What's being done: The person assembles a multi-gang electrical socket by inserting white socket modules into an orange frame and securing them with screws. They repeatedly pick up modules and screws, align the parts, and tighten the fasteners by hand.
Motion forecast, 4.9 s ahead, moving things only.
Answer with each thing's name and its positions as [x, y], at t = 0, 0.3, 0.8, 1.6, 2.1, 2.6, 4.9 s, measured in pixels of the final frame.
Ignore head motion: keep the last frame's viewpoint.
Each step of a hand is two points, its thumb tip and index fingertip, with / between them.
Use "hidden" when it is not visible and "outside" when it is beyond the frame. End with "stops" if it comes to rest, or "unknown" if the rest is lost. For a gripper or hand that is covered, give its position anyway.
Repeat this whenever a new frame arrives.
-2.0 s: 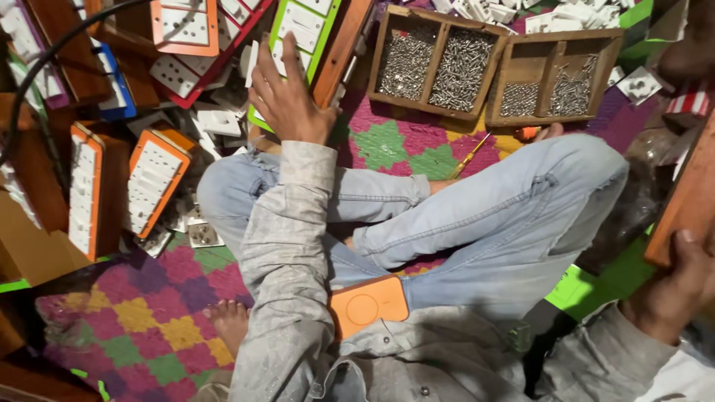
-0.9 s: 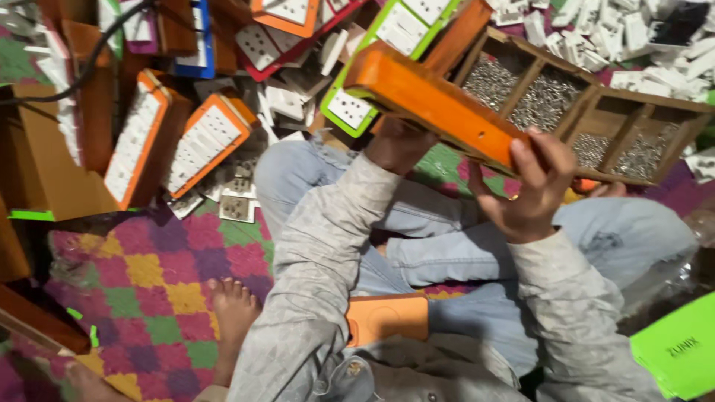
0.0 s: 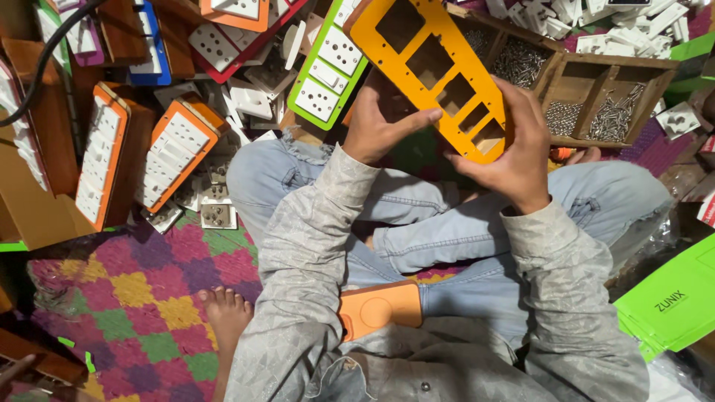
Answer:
yellow-orange faceplate frame: [433, 74] [433, 67] [471, 66] [585, 61] [577, 59] [574, 47] [388, 19]
long wooden switchboard box: [425, 74] [428, 69] [419, 64] [361, 29] [369, 36] [312, 40] [296, 40]
left hand: [437, 115]/[425, 73] [448, 114]/[430, 63] [442, 110]/[411, 51] [363, 54]/[369, 72] [359, 49]/[383, 67] [321, 38]/[367, 41] [357, 85]/[346, 53]
right hand: [454, 149]/[492, 81] [455, 134]/[503, 71] [477, 141]/[529, 69] [535, 117]/[585, 59] [529, 115]/[581, 61] [525, 121]/[575, 67] [564, 52]/[615, 25]

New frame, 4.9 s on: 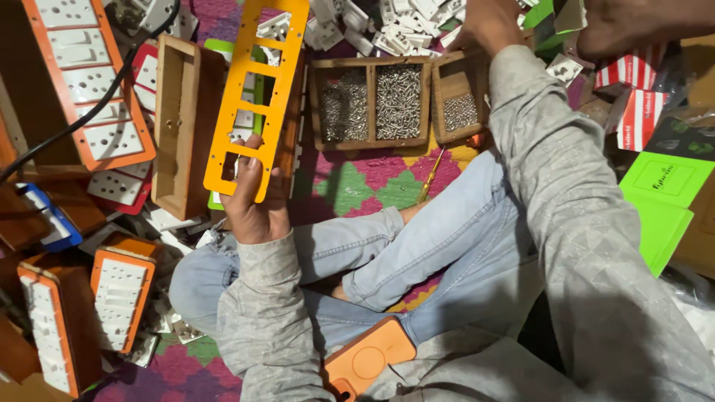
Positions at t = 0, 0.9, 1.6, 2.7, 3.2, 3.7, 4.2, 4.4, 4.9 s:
yellow-orange faceplate frame: [257, 95] [303, 86] [330, 71] [319, 70] [279, 108] [312, 105] [323, 100] [339, 102] [356, 110]
white socket module: hidden hidden [310, 122] [290, 139] [247, 148] [268, 154] [278, 156] [297, 155] [316, 160]
left hand: [254, 163]/[234, 138] [289, 141]/[276, 109] [293, 142]/[285, 98] [279, 154]/[280, 105] [248, 147]/[224, 114] [269, 156]/[246, 117] [282, 156]/[264, 117] [301, 156]/[284, 115] [324, 163]/[311, 126]

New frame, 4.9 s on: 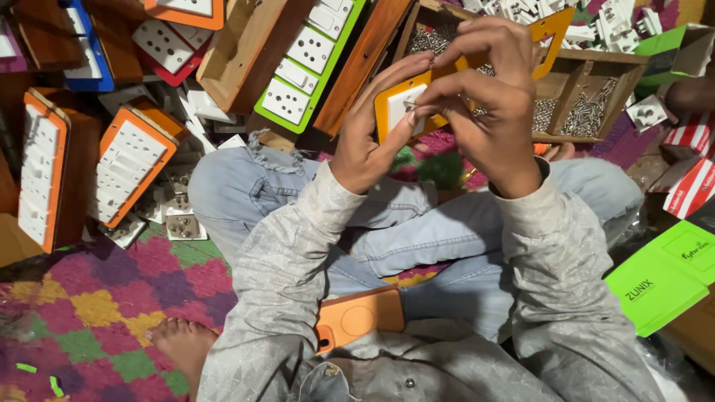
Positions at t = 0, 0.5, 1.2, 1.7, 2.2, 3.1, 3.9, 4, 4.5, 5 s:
yellow-orange faceplate frame: [475, 73] [464, 77] [471, 93] [468, 101] [473, 96] [451, 79] [453, 96] [431, 95] [434, 119] [420, 123]
white socket module: [406, 109] [405, 112] [409, 113] [410, 116] [408, 113] [387, 100] [410, 94] [425, 86] [454, 58] [438, 60]
small metal screw: [410, 104] [412, 100] [420, 93] [424, 84] [413, 106] hidden hidden hidden hidden hidden
left hand: [412, 116]/[419, 71] [415, 114]/[417, 68] [419, 115]/[424, 70] [418, 116]/[421, 73] [415, 117]/[423, 70] [394, 96]/[397, 55] [366, 116]/[395, 47] [360, 97]/[392, 46] [408, 106]/[408, 61] [402, 104]/[401, 58]
right hand: [419, 103]/[428, 94] [423, 103]/[435, 94] [432, 92]/[437, 80] [439, 80]/[438, 70] [424, 108]/[429, 96] [400, 142]/[390, 80] [416, 127]/[415, 63] [430, 116]/[428, 57] [457, 85]/[429, 68] [442, 86]/[417, 84]

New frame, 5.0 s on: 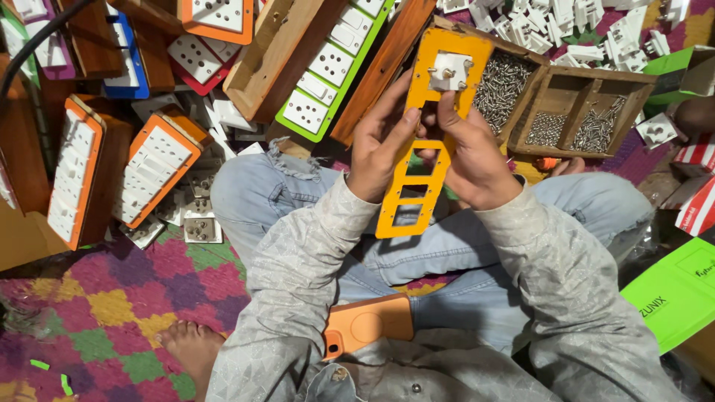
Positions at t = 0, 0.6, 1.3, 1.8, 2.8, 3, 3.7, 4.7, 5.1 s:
yellow-orange faceplate frame: [431, 132] [422, 120] [400, 123] [402, 123] [413, 134] [413, 135] [415, 137] stops
white socket module: [450, 73] [434, 72] [410, 53] [417, 54] [436, 68] [439, 71] [442, 68] [441, 67] [454, 75]
left hand: [415, 114]/[414, 70] [427, 132]/[415, 82] [375, 91]/[382, 54] [377, 91]/[387, 55] [395, 101]/[406, 65] [399, 105]/[411, 69] [403, 106]/[415, 74] [401, 109]/[412, 75] [413, 114]/[424, 80]
right hand: [453, 96]/[429, 94] [432, 106]/[419, 101] [435, 95]/[434, 84] [433, 92]/[436, 86] [449, 78]/[453, 66] [439, 78]/[448, 64] [437, 76]/[446, 62] [436, 75]/[445, 68] [434, 70]/[465, 65]

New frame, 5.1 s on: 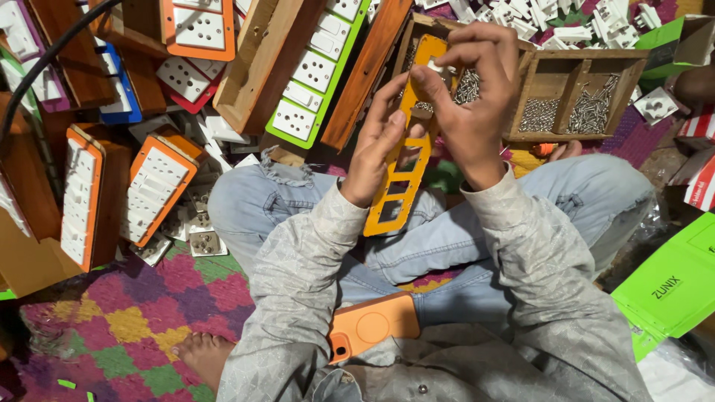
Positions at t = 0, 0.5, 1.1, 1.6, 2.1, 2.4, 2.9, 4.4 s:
yellow-orange faceplate frame: [407, 140] [407, 141] [411, 144] [418, 148] [420, 150] [418, 153] [420, 151] [415, 117]
white socket module: [437, 71] [436, 71] [448, 81] [459, 87] [441, 86] [431, 85] [433, 85] [427, 73]
left hand: [399, 114]/[408, 79] [394, 114]/[402, 77] [410, 117]/[417, 78] [419, 123]/[425, 83] [427, 129]/[427, 87] [426, 131]/[422, 86] [429, 132]/[424, 87] [416, 124]/[406, 75]
right hand: [415, 69]/[446, 60] [426, 77]/[434, 56] [437, 61]/[446, 41] [451, 53]/[457, 45] [455, 60]/[458, 48] [448, 67]/[452, 45] [445, 75]/[441, 45] [472, 56]/[442, 31]

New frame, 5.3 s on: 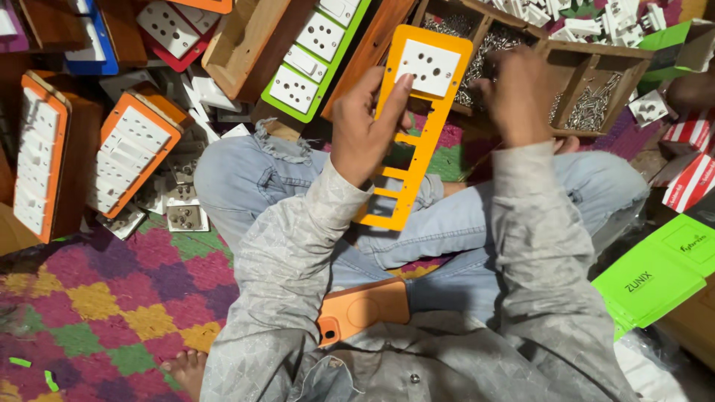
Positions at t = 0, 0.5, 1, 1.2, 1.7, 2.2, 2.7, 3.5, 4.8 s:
yellow-orange faceplate frame: [413, 128] [414, 129] [412, 130] [411, 130] [405, 132] [418, 117] [432, 129] [372, 114] [391, 126]
white socket module: [428, 68] [434, 77] [434, 78] [434, 79] [432, 80] [432, 86] [438, 98] [381, 34] [407, 48]
small metal screw: hidden hidden [480, 53] [485, 63] [455, 76] [426, 100] hidden hidden hidden
left hand: [405, 82]/[407, 90] [415, 87]/[408, 91] [416, 89]/[408, 94] [417, 90]/[407, 96] [418, 91]/[400, 97] [425, 108]/[412, 100] [446, 137]/[415, 82] [354, 67]/[377, 40] [356, 69]/[411, 70]
right hand: [479, 79]/[493, 58] [498, 69]/[497, 62] [495, 55]/[500, 62] [508, 46]/[517, 53] [467, 67]/[469, 62] [430, 96]/[453, 78] [429, 78]/[460, 61] [440, 64]/[440, 48] [451, 55]/[456, 42]

